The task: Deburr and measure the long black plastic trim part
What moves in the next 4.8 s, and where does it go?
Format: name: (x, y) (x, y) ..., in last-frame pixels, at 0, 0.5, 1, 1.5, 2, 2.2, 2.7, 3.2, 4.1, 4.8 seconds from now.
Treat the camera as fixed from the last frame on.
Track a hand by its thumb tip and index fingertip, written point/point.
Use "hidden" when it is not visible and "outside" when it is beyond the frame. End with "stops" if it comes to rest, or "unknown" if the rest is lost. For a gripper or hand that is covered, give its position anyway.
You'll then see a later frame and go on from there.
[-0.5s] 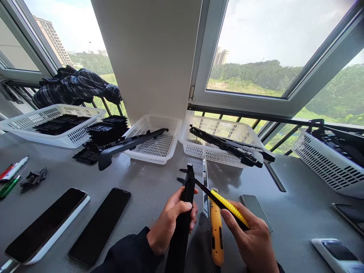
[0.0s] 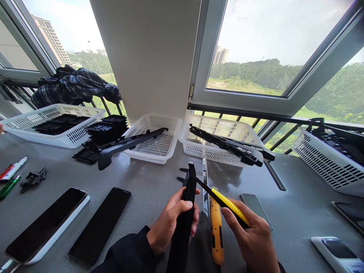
long black plastic trim part: (184, 219) (186, 218) (188, 217) (190, 217) (189, 217) (189, 216) (188, 217) (188, 216) (185, 215) (182, 212)
yellow and black utility knife: (225, 202) (230, 200) (229, 198) (223, 208) (223, 207) (221, 209) (221, 211) (222, 214) (218, 215) (212, 209)
left hand: (192, 200)/(199, 194) (188, 189)/(200, 195) (189, 189)/(203, 198) (192, 186)/(197, 217) (191, 187)/(195, 215) (191, 189)/(196, 216) (188, 189)/(205, 203) (185, 191)/(204, 199) (182, 189)/(198, 196) (178, 182)/(187, 194)
right hand: (222, 208)/(219, 203) (227, 205)/(224, 203) (226, 203)/(224, 199) (227, 208)/(230, 225) (228, 206)/(240, 229) (227, 205)/(237, 229) (229, 207)/(239, 230) (229, 210)/(235, 232) (225, 211)/(230, 232) (217, 211)/(221, 227)

